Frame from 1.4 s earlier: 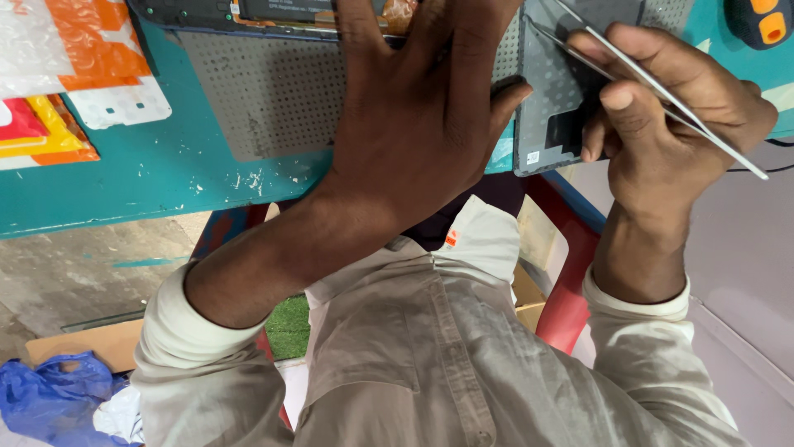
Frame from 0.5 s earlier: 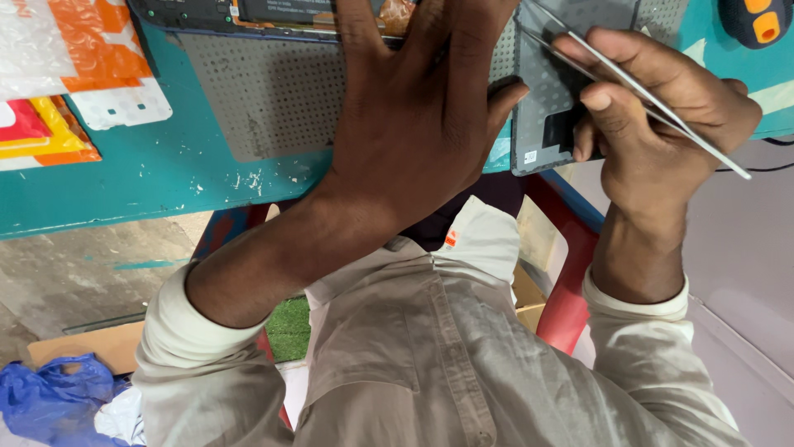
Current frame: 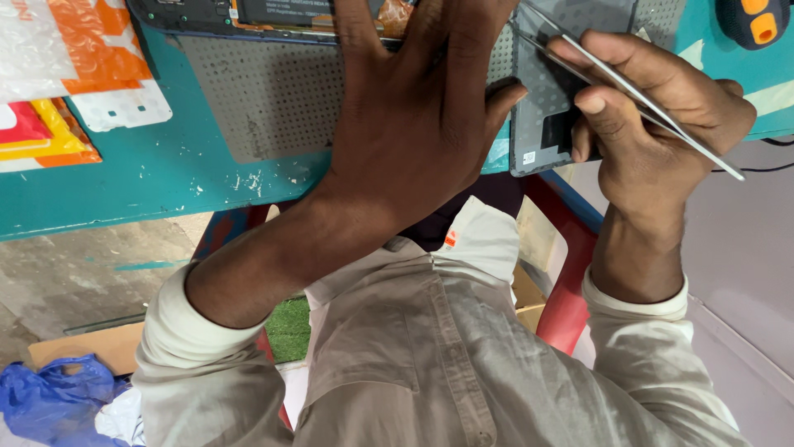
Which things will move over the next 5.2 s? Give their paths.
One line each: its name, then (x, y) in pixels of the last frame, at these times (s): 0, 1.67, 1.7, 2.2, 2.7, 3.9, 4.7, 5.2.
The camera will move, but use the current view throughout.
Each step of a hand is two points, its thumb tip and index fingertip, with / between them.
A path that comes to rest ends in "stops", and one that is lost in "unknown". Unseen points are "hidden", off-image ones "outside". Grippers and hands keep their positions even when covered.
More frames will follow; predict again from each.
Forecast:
metal tweezers: (635, 92) (668, 90) (665, 91) (653, 96) (619, 92) (620, 89) (634, 80) (651, 88)
right hand: (590, 79)/(598, 39) (634, 89)/(621, 31) (637, 90)/(624, 28) (624, 101)/(617, 36) (585, 81)/(591, 39) (581, 61)/(589, 36) (608, 81)/(609, 36) (609, 91)/(607, 41)

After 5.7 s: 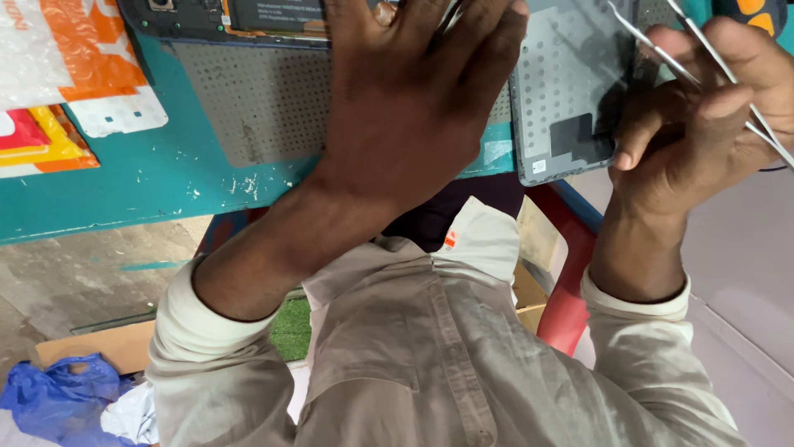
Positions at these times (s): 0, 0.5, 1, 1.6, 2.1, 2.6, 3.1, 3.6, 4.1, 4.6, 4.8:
metal tweezers: (726, 75) (741, 74) (690, 154) (600, 150) (604, 134) (613, 112) (694, 156) (620, 184) (657, 178) stops
grey phone back cover: (572, 68) (572, 68) (572, 68) (570, 66) (558, 59) (562, 42) (575, 53) stops
left hand: (478, 60)/(495, 19) (511, 89)/(509, 34) (522, 90)/(492, 59) (436, 73)/outside (456, 76)/outside (492, 80)/(529, 20) (514, 120)/(538, 65) (496, 98)/(535, 46) stops
right hand: (745, 104)/(712, 45) (773, 124)/(749, 38) (621, 224)/(657, 154) (542, 164)/(562, 148) (526, 176)/(565, 134) (530, 136)/(572, 106) (653, 176)/(700, 99) (580, 160)/(600, 138) (621, 142)/(626, 126) (611, 144)/(623, 128) (610, 140)/(619, 125)

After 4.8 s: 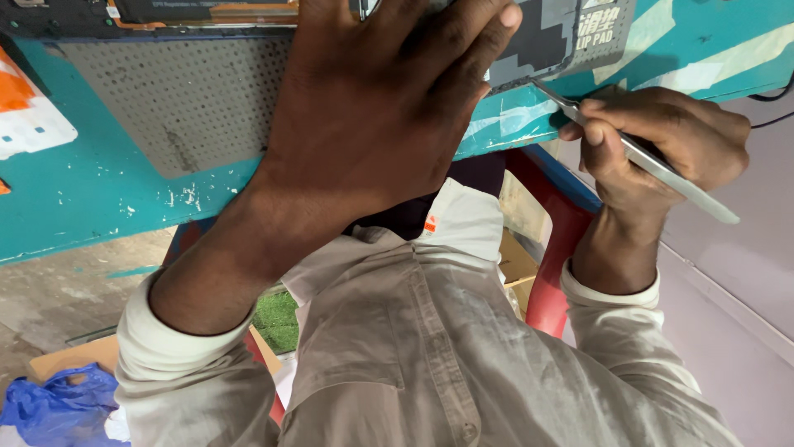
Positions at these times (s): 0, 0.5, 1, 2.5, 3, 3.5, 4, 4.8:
metal tweezers: (636, 154) (642, 149) (625, 154) (598, 161) (617, 158) (611, 158) (627, 157) (601, 161)
right hand: (587, 117)/(598, 98) (585, 110)/(593, 92) (569, 121)/(578, 100) (540, 142)/(560, 112) (558, 120)/(571, 102) (548, 120)/(559, 104) (564, 119)/(578, 97) (538, 122)/(553, 106)

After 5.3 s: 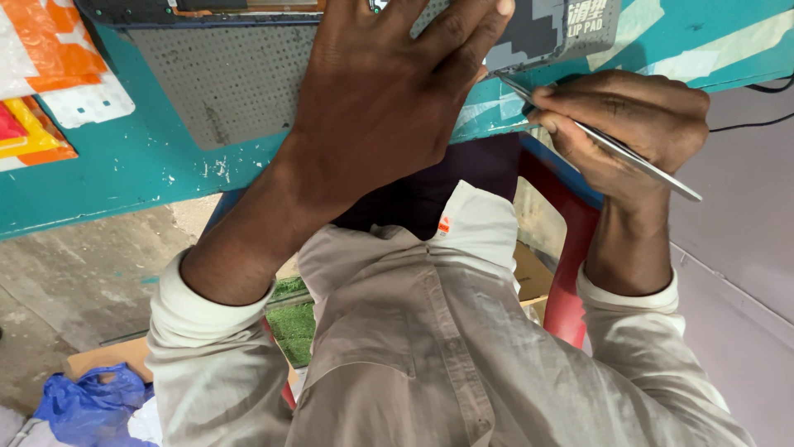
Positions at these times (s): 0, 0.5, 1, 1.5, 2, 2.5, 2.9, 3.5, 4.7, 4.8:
metal tweezers: (600, 138) (608, 136) (620, 137) (605, 140) (598, 139) (615, 137) (604, 140) (594, 143) (605, 144) (610, 145)
right hand: (534, 102)/(550, 88) (544, 101)/(552, 88) (558, 109)/(570, 87) (549, 107)/(558, 90) (536, 106)/(544, 93) (559, 102)/(566, 86) (550, 102)/(556, 92) (534, 112)/(546, 94) (547, 107)/(551, 97) (551, 113)/(556, 103)

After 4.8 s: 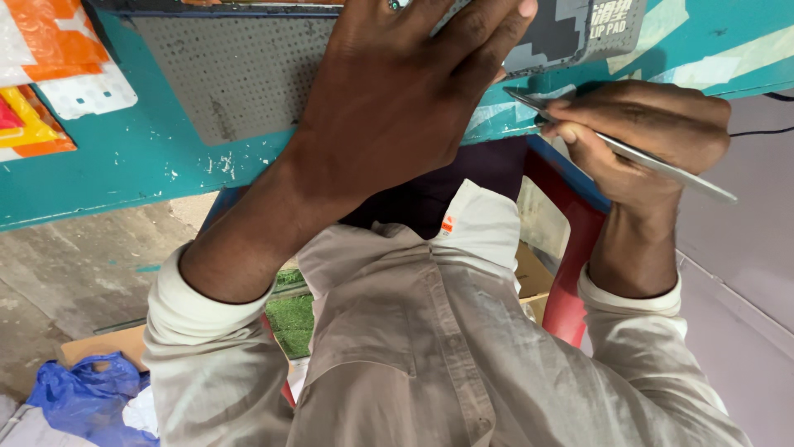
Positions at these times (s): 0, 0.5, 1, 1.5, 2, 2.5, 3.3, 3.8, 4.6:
metal tweezers: (620, 147) (641, 109) (540, 251) (522, 262) (506, 250) (512, 143) (569, 35) (620, 61) (624, 59)
left hand: (466, 70)/(509, 4) (449, 98)/(473, 71) (460, 230)/(459, 222) (460, 241)/(454, 226) (457, 239)/(447, 235) (410, 142)/(403, 139) outside (322, 41)/(336, 6) (365, 64)/(290, 47)
right hand: (561, 112)/(566, 102) (615, 149)/(626, 51) (502, 249)/(502, 214) (488, 255)/(486, 229) (477, 243)/(476, 216) (465, 139)/(471, 96) (485, 45)/outside (538, 49)/(571, 1) (535, 52)/(571, 7)

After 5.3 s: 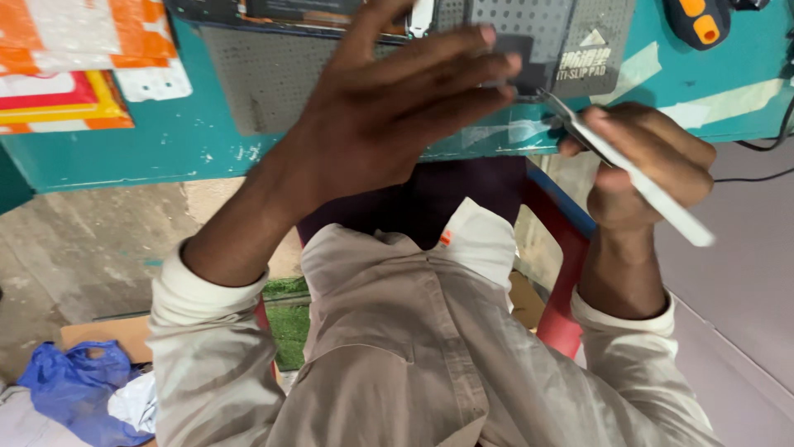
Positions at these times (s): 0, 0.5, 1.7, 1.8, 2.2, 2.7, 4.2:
metal tweezers: (627, 168) (602, 169) (556, 165) (571, 159) (590, 160) (586, 158) (597, 156)
left hand: (444, 104)/(494, 94) (444, 110)/(477, 74) (463, 100)/(475, 72) stops
right hand: (606, 177)/(596, 107) (561, 130)/(570, 120) (514, 141)/(529, 132) (529, 138)/(547, 117) (547, 125)/(561, 116) (540, 127)/(554, 116) (545, 121)/(557, 112)

